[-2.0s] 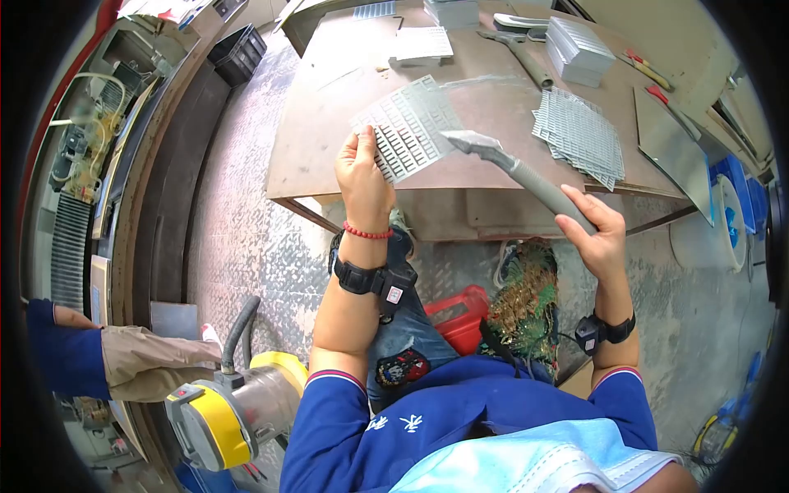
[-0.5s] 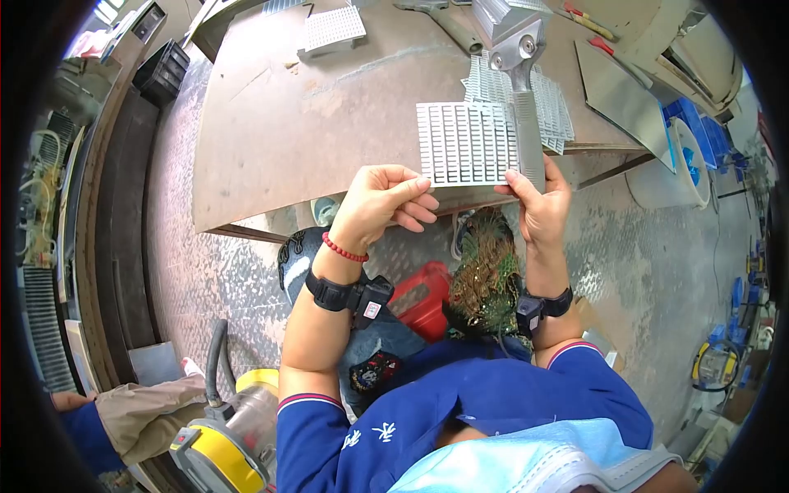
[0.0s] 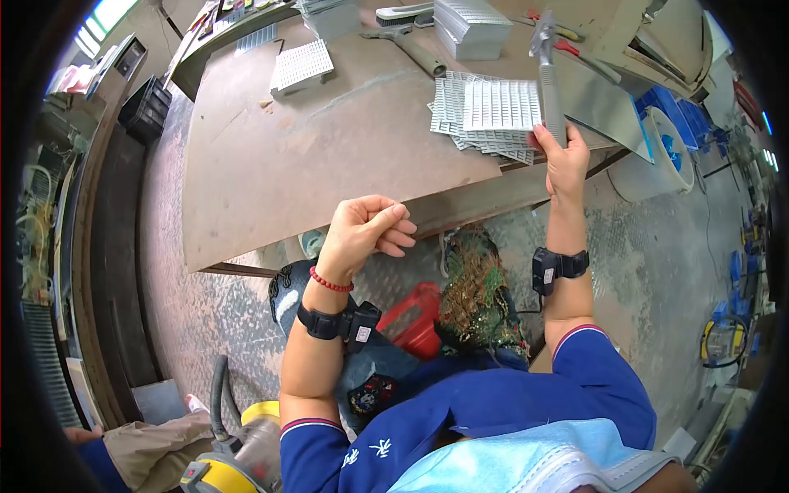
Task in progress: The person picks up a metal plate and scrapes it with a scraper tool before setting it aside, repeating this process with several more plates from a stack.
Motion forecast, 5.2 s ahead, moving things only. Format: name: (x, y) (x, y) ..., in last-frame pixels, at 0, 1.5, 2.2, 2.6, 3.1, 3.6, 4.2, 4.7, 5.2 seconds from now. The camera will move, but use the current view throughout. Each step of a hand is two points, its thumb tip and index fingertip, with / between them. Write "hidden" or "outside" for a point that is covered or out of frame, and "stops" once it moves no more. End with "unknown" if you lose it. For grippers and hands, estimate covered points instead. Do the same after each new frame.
grey-handled metal scraper: (549, 84) (460, 81) (461, 91) (458, 92) (461, 96) (461, 93) (457, 198) (450, 201) (443, 197)
slotted metal plate: (502, 105) (485, 110) stops
slotted metal plate: (302, 63) (308, 56) (164, 214) (156, 247) (282, 194) (329, 177) (339, 175) stops
left hand: (398, 206)/(405, 213) (269, 74)/(276, 65) (157, 227)/(158, 220) (144, 245)/(149, 246) (326, 203)/(313, 199) (331, 205)/(306, 181) (344, 199)/(316, 169) stops
right hand: (539, 128)/(545, 117) (459, 141)/(456, 127) (455, 141)/(456, 130) (458, 136)/(457, 127) (457, 138)/(459, 133) (456, 144)/(456, 131) (496, 238)/(496, 204) (491, 242)/(481, 210) (486, 236)/(473, 204)

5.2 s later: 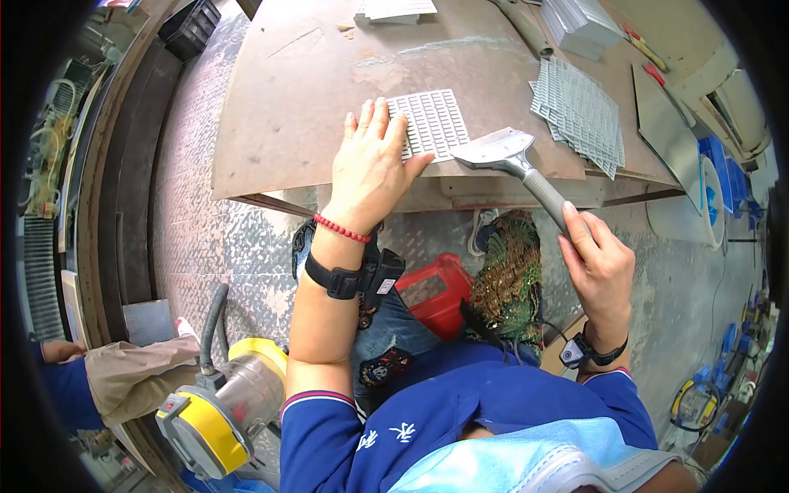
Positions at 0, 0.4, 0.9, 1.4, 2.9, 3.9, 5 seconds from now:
grey-handled metal scraper: (536, 185) (527, 172) (518, 153) (525, 180) (496, 134) (505, 111) (536, 162)
left hand: (427, 154)/(402, 114) (427, 154)/(402, 114) (426, 155)/(401, 119) (426, 153)/(401, 118) (427, 151)/(396, 115) (426, 150)/(397, 116) (389, 131)/(370, 103)
right hand: (565, 239)/(568, 204) (557, 225)/(560, 189) (550, 205)/(550, 169) (550, 238)/(554, 202) (520, 185)/(522, 151) (541, 152)/(535, 118) (574, 203)/(573, 170)

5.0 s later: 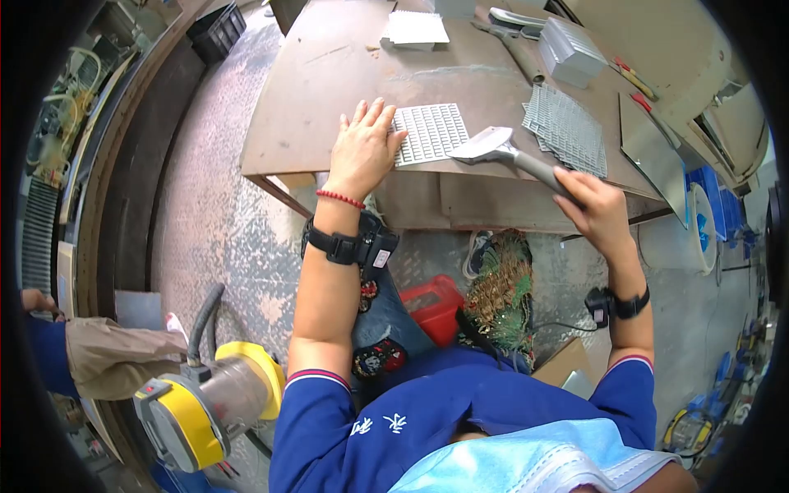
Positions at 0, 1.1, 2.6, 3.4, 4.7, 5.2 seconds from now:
grey-handled metal scraper: (524, 161) (492, 162) (482, 143) (506, 131) (473, 148) (467, 154)
right hand: (558, 197)/(555, 167) (529, 201)/(523, 173) (516, 181)/(511, 152) (546, 162)/(540, 134) (524, 170)/(512, 146) (520, 179)/(505, 153)

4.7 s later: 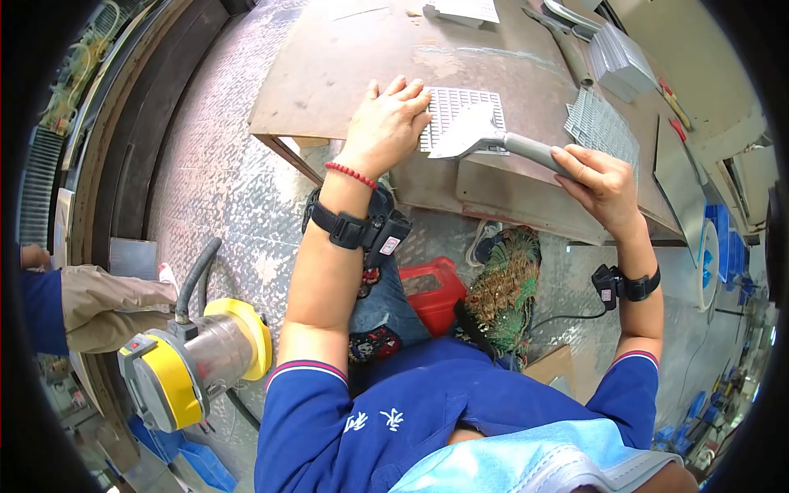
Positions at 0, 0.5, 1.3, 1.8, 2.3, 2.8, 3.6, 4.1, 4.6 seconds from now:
grey-handled metal scraper: (513, 143) (506, 149) (501, 143) (507, 142) (496, 133) (484, 120) (491, 96) (524, 139) (513, 134)
left hand: (427, 117)/(427, 96) (428, 117)/(427, 97) (429, 110)/(427, 97) (495, 175)/(481, 117) (500, 217)/(498, 158) (501, 215)/(494, 158) (496, 213)/(493, 157) stops
right hand: (561, 179)/(556, 151) (556, 187)/(549, 157) (547, 187)/(541, 156) (543, 181)/(537, 149) (543, 178)/(536, 146) (533, 161)/(524, 129) (536, 145)/(533, 111) (562, 185)/(560, 155) (550, 179)/(548, 150)

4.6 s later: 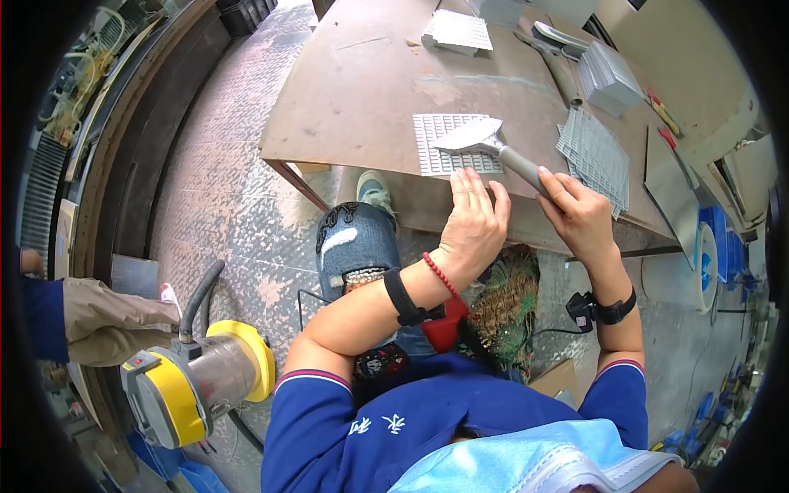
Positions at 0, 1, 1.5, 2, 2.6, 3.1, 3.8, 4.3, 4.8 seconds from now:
grey-handled metal scraper: (508, 157) (492, 132) (551, 157) (548, 184) (546, 158) (533, 179) (596, 213) (655, 264) (640, 254)
slotted metal plate: (456, 144) (457, 144) (463, 142) (461, 142) (459, 144) (452, 138) (456, 142) (601, 156) (596, 153)
left hand: (495, 227)/(488, 179) (495, 226)/(490, 179) (488, 186)/(461, 138) (467, 196)/(436, 140) (435, 156)/(416, 125) (421, 157)/(412, 133) (435, 180)/(426, 112) (585, 178)/(596, 110) (459, 58)/(453, 26)
right hand: (544, 197)/(540, 170) (524, 171)/(522, 143) (571, 203)/(580, 179) (570, 230)/(577, 204) (570, 204)/(577, 178) (562, 223)/(566, 196) (601, 260)/(620, 242) (641, 301)/(659, 293) (632, 293)/(649, 284)

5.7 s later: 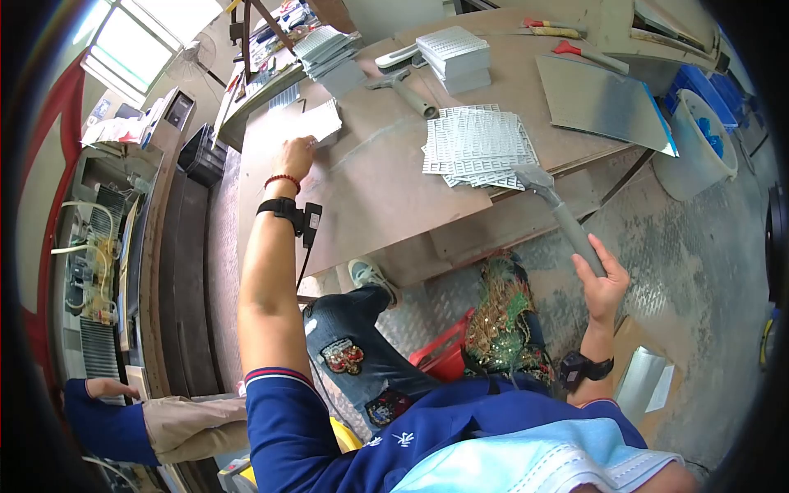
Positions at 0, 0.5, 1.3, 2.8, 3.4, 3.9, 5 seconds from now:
grey-handled metal scraper: (562, 214) (553, 211) (452, 237) (399, 214) (381, 196) (414, 247) (389, 233)
slotted metal plate: (318, 121) (223, 188) (349, 222) (357, 224) stops
left hand: (309, 145)/(313, 139) (230, 206)/(231, 211) (341, 243)/(324, 225) (351, 242)/(330, 218) (349, 240)/(327, 218) (333, 241)/(318, 223) (333, 241)/(318, 224)
right hand: (577, 260)/(591, 236) (569, 258)/(582, 234) (491, 272)/(488, 247) (436, 242)/(423, 219) (416, 218)/(406, 196) (458, 274)/(438, 254) (429, 256)/(413, 236)

